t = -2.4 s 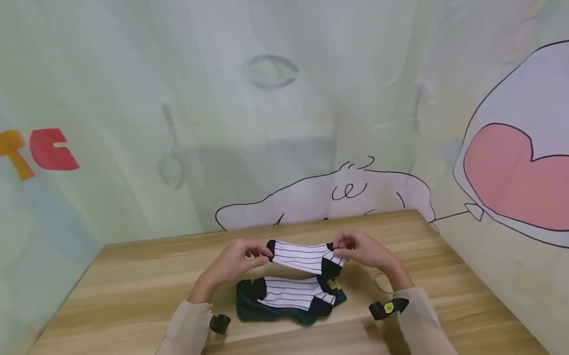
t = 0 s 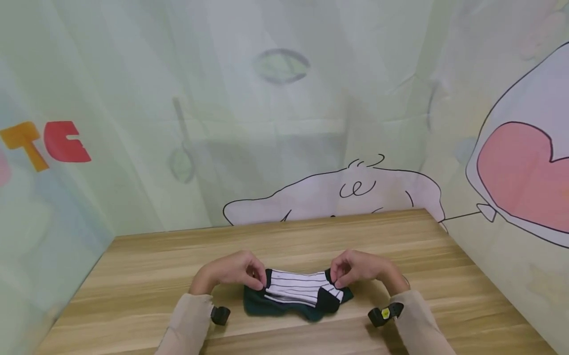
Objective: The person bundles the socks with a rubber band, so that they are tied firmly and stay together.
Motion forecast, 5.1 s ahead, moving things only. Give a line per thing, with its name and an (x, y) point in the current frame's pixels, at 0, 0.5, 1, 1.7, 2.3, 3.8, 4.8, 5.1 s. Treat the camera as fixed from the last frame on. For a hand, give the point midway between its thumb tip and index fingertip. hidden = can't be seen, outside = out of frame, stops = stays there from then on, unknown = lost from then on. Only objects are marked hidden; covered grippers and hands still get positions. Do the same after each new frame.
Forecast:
white striped sock with black toe and heel: (300, 287) (299, 287) (296, 287) (282, 285) (282, 287) (292, 284) stops
stack of green and striped socks: (294, 305) (294, 305) (294, 305) (294, 305) (294, 305) (287, 297) stops
left hand: (253, 285) (253, 286) (250, 285) (238, 278) (251, 270) (285, 272) (292, 278) (290, 279)
right hand: (325, 283) (324, 285) (321, 287) (307, 287) (318, 276) (364, 263) (379, 264) (380, 266)

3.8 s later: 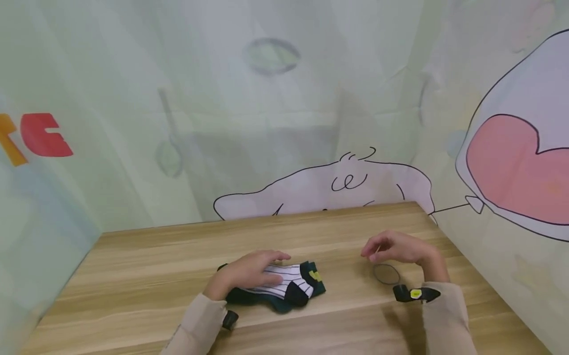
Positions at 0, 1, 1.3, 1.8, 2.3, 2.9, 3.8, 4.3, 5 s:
white striped sock with black toe and heel: (284, 279) (285, 278) (282, 279) (282, 280) (275, 279) (268, 288) (263, 288) (260, 289) (257, 283)
stack of green and striped socks: (272, 294) (273, 292) (269, 294) (269, 294) (267, 293) (264, 294) (261, 294) (255, 296) (251, 291)
thin blue rubber band: (386, 274) (386, 274) (386, 274) (386, 273) (386, 273) (386, 274) (377, 263) (363, 259) (341, 246)
left hand: (277, 266) (283, 273) (281, 274) (278, 279) (278, 273) (279, 270) (278, 260) (278, 258) (273, 251)
right hand: (355, 257) (370, 257) (370, 259) (369, 262) (369, 264) (368, 265) (359, 255) (352, 247) (333, 234)

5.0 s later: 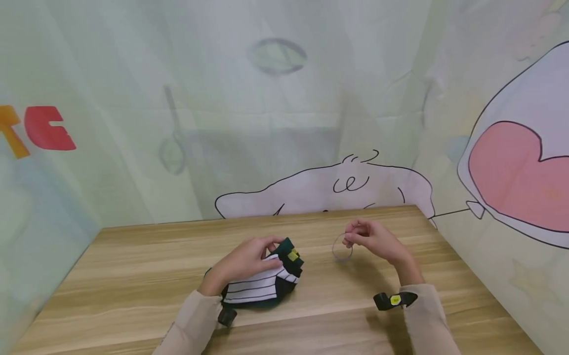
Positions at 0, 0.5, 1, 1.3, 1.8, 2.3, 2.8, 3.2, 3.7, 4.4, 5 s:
white striped sock with black toe and heel: (258, 282) (257, 280) (257, 273) (254, 273) (252, 272) (252, 270) (253, 268) (254, 267) (258, 269) (260, 278) (264, 287)
stack of green and striped socks: (259, 289) (259, 286) (259, 279) (256, 279) (255, 278) (255, 275) (256, 273) (258, 272) (262, 274) (264, 283) (268, 292)
thin blue rubber band: (342, 248) (336, 240) (331, 233) (319, 235) (315, 236) (311, 236) (314, 237) (310, 235) (302, 246) (297, 250) (291, 254)
left hand: (274, 251) (271, 250) (266, 239) (263, 238) (262, 239) (261, 236) (261, 230) (259, 226) (262, 225) (270, 232) (278, 240)
right hand: (334, 235) (325, 231) (317, 223) (310, 224) (304, 228) (296, 231) (295, 236) (291, 231) (284, 238) (278, 247) (273, 252)

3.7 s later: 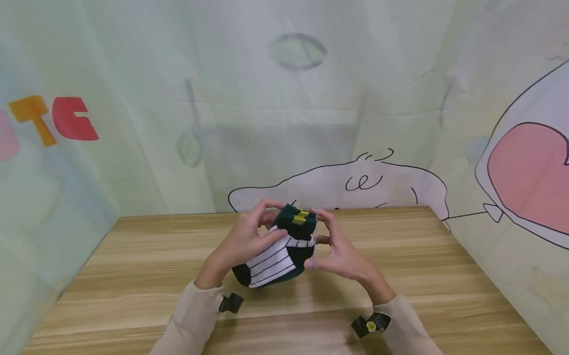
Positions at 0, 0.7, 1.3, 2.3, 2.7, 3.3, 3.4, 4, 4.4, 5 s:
white striped sock with black toe and heel: (271, 262) (272, 272) (276, 281) (274, 276) (277, 272) (287, 263) (286, 266) (285, 271) (285, 272) (281, 270)
stack of green and striped socks: (275, 267) (277, 277) (280, 286) (278, 282) (281, 278) (292, 273) (290, 275) (290, 279) (290, 279) (286, 275)
thin blue rubber band: (315, 242) (310, 246) (304, 250) (298, 248) (295, 245) (294, 240) (293, 242) (297, 246) (298, 251) (300, 251)
left hand: (276, 220) (283, 227) (291, 235) (293, 238) (293, 233) (291, 235) (292, 237) (292, 237) (294, 240) (286, 230)
right hand: (297, 234) (291, 242) (286, 247) (284, 249) (287, 240) (298, 229) (296, 231) (291, 236) (291, 237) (299, 227)

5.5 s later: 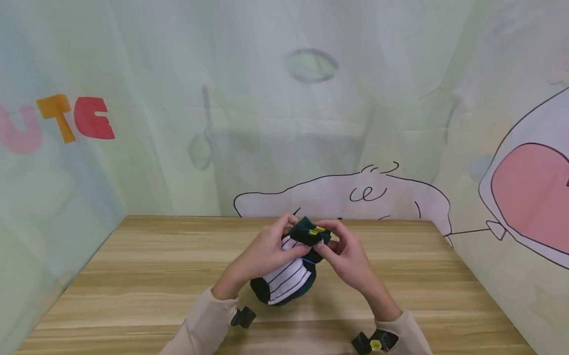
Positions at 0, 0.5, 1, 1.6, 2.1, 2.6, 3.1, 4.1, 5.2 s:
white striped sock with black toe and heel: (286, 276) (277, 266) (268, 257) (266, 257) (270, 255) (272, 251) (275, 257) (272, 277) (271, 291)
stack of green and striped socks: (292, 280) (283, 271) (274, 261) (272, 262) (277, 260) (279, 255) (281, 259) (276, 281) (274, 295)
thin blue rubber band: (307, 259) (301, 253) (296, 242) (311, 252) (315, 243) (319, 240) (326, 234) (319, 248) (295, 266)
left hand: (295, 238) (285, 225) (266, 210) (262, 210) (265, 211) (262, 207) (269, 214) (287, 235) (304, 248)
right hand: (305, 233) (300, 235) (299, 245) (328, 262) (335, 249) (346, 231) (339, 216) (300, 238) (280, 268)

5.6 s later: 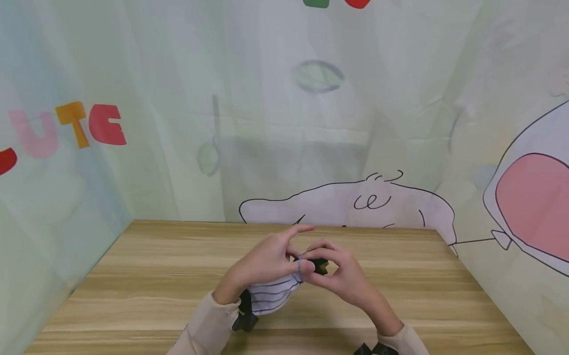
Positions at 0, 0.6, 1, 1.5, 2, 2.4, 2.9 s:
white striped sock with black toe and heel: (275, 290) (273, 283) (277, 282) (276, 282) (279, 279) (292, 264) (301, 249)
stack of green and striped socks: (277, 294) (276, 287) (279, 286) (278, 286) (281, 283) (292, 271) (293, 267)
thin blue rubber band: (299, 269) (295, 260) (297, 259) (298, 256) (303, 259) (315, 250) (330, 243)
left hand: (306, 245) (298, 236) (298, 239) (293, 249) (291, 247) (285, 250) (268, 238)
right hand: (291, 267) (298, 255) (303, 248) (301, 248) (305, 248) (317, 239) (329, 230)

